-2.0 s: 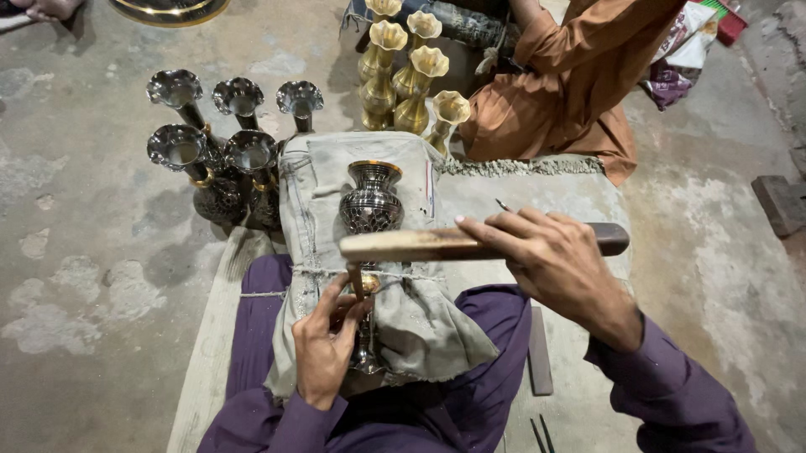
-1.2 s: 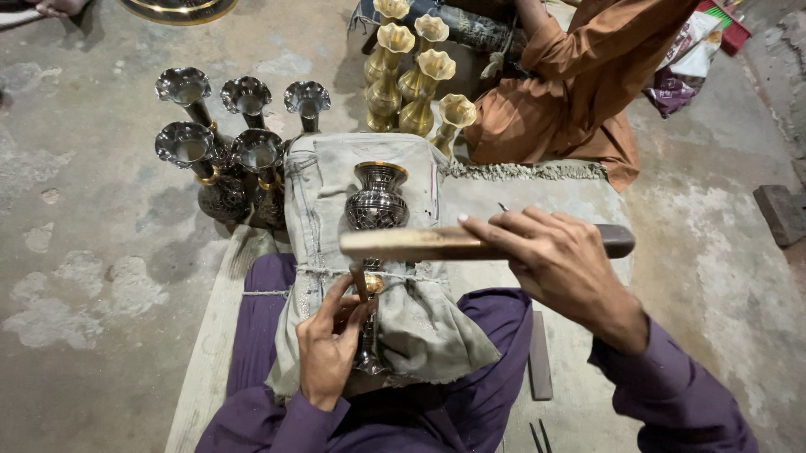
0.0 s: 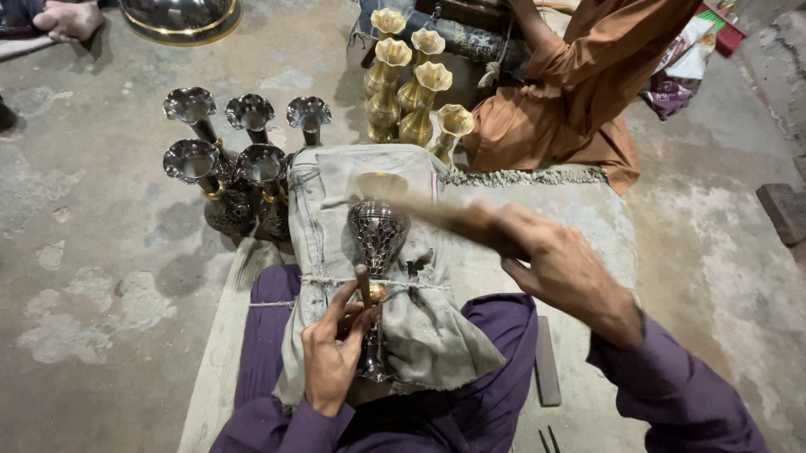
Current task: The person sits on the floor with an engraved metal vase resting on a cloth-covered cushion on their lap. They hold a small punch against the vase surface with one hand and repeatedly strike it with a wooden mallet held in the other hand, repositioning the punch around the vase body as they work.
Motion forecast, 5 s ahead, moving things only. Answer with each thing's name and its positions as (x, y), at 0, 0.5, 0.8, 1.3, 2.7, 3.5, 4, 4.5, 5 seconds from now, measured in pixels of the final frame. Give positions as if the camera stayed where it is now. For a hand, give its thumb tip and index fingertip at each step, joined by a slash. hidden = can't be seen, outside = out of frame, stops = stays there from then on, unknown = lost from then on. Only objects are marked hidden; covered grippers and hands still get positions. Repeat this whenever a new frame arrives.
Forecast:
wooden mallet stick: (476, 226) (468, 225) (481, 245) (475, 239) (483, 246) (481, 248) (465, 226) (458, 222) (481, 250)
right hand: (502, 249)/(481, 228) (503, 257)/(475, 209) (501, 258)/(461, 236) (506, 252)/(462, 213) (508, 250)/(456, 223) (502, 252)/(454, 228) (498, 253)/(465, 222) (504, 256)/(472, 203) (502, 254)/(452, 226)

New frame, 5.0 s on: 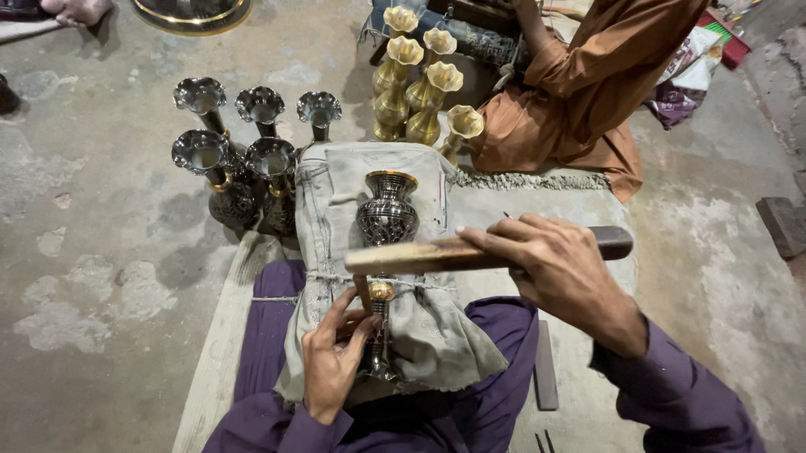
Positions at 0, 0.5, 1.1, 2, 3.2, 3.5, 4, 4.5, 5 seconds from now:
wooden mallet stick: (489, 252) (488, 258) (460, 259) (346, 362) (476, 267) (470, 281) (495, 275) (500, 287) (503, 283)
small punch: (364, 293) (363, 295) (355, 300) (311, 283) (382, 306) (392, 303) stops
left hand: (372, 321)/(357, 283) (371, 319)/(357, 282) (367, 325)/(351, 289) (330, 292)/(298, 279) (376, 329)/(383, 291) (381, 328)/(394, 289) stops
right hand: (509, 257)/(461, 227) (516, 266)/(467, 237) (494, 280)/(468, 236) (395, 385)/(398, 359) (464, 323)/(473, 286) (488, 317)/(487, 267) (519, 312)/(500, 257) (524, 319)/(497, 266) (523, 319)/(509, 269)

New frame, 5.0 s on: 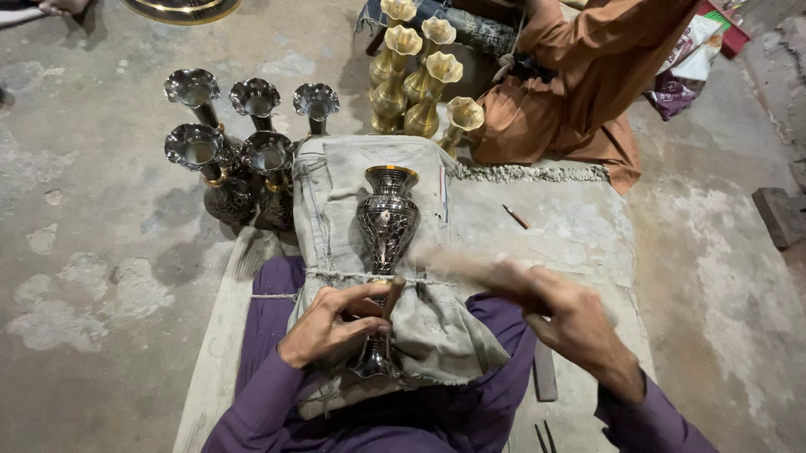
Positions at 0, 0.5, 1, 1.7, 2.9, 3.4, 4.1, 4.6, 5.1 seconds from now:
wooden mallet stick: (504, 278) (511, 271) (506, 264) (504, 283) (510, 268) (490, 293) (496, 297) stops
left hand: (378, 322)/(392, 286) (378, 323)/(391, 288) (378, 324)/(392, 288) (373, 324)/(387, 291) (390, 326)/(399, 288) stops
right hand: (524, 314)/(511, 263) (526, 308)/(509, 254) (524, 295)/(517, 243) (526, 297)/(497, 255) (473, 328)/(487, 299) (513, 320)/(501, 276) (520, 323)/(505, 282) stops

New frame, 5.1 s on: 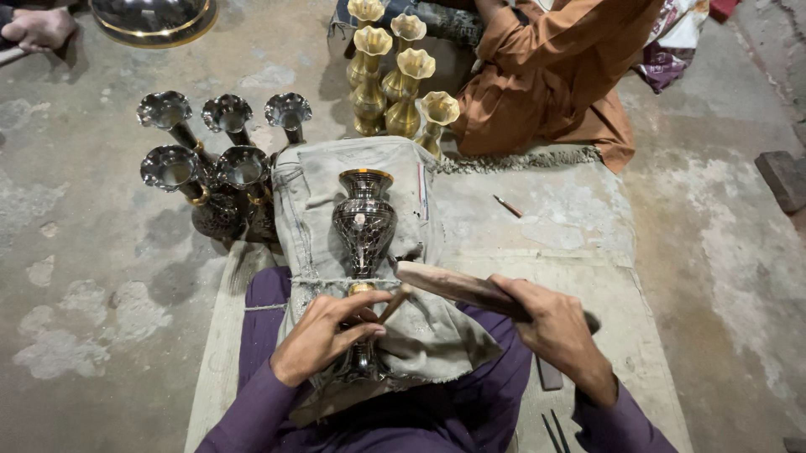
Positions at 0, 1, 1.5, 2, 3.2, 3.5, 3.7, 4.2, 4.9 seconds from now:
wooden mallet stick: (491, 294) (495, 302) (491, 304) (492, 314) (488, 305) (518, 300) (504, 259) (461, 271) (481, 274)
small punch: (394, 305) (391, 312) (388, 317) (378, 313) (336, 286) (372, 294) stops
left hand: (382, 331)/(394, 292) (376, 334)/(391, 299) (374, 339)/(391, 302) (368, 339)/(380, 304) (348, 312)/(339, 279) (373, 324)/(370, 283) stops
right hand: (519, 312)/(497, 280) (524, 313)/(506, 283) (523, 332)/(511, 286) (507, 342)/(505, 301) (436, 343)/(450, 317) (444, 331)/(457, 323) (467, 318)/(475, 292) (485, 304)/(473, 251) (499, 293)/(475, 246)

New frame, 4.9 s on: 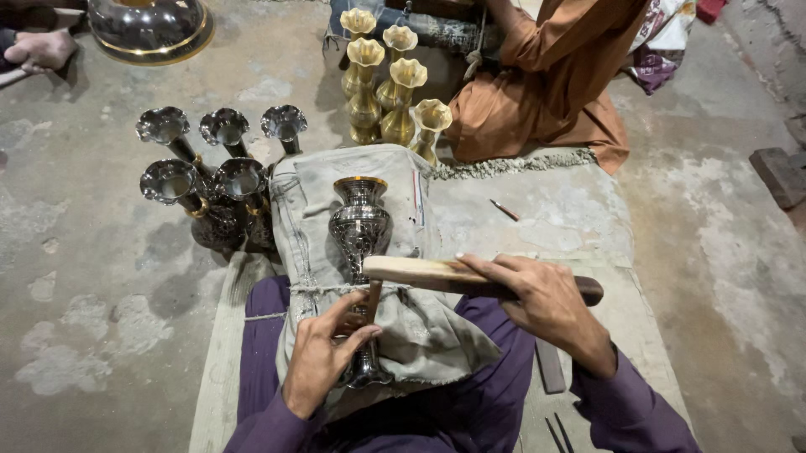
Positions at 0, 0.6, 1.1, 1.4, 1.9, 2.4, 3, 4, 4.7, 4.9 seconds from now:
wooden mallet stick: (479, 278) (480, 265) (485, 253) (489, 278) (492, 251) (498, 261) (497, 257) (495, 284) (491, 287) (488, 258)
small punch: (373, 301) (374, 302) (376, 301) (375, 303) (378, 302) (379, 305) (380, 307) (380, 310) stops
right hand: (498, 296)/(472, 250) (513, 298)/(479, 247) (510, 296)/(485, 246) (509, 302)/(482, 255) (510, 300)/(492, 250) (517, 297)/(496, 250) (517, 293)/(501, 246) (523, 305)/(488, 259) (510, 305)/(487, 259) (517, 302)/(494, 258)

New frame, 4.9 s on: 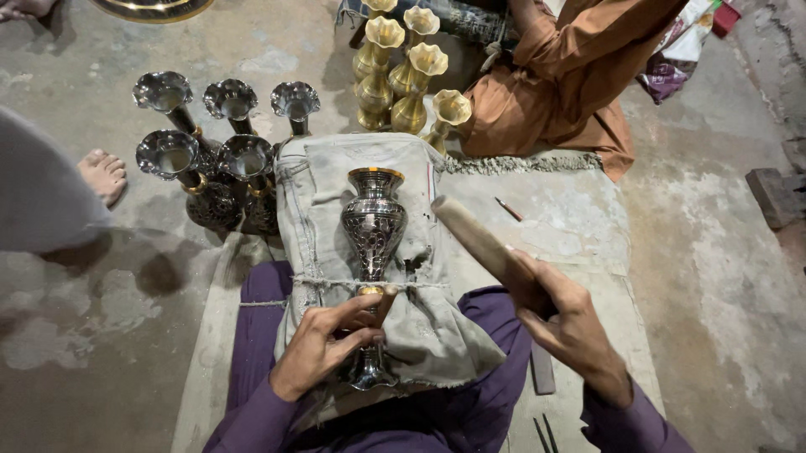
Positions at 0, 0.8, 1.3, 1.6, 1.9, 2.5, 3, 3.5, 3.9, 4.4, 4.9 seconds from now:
wooden mallet stick: (499, 260) (561, 289) (499, 256) (476, 288) (496, 267) (486, 273) (491, 258) (489, 257) (485, 255) (481, 257) (478, 266)
small punch: (383, 310) (352, 289) (390, 295) (390, 294) (390, 296) stops
left hand: (373, 335)/(380, 295) (357, 317)/(352, 279) (379, 321)/(389, 283) stops
right hand: (524, 307)/(506, 261) (509, 317)/(523, 292) (486, 306)/(496, 265) (502, 317)/(485, 265) (509, 298)/(501, 249) (513, 298)/(492, 248) (515, 301)/(502, 247) (514, 302)/(495, 252) (510, 299)/(494, 245) (505, 299)/(491, 255) (513, 299)/(494, 260)

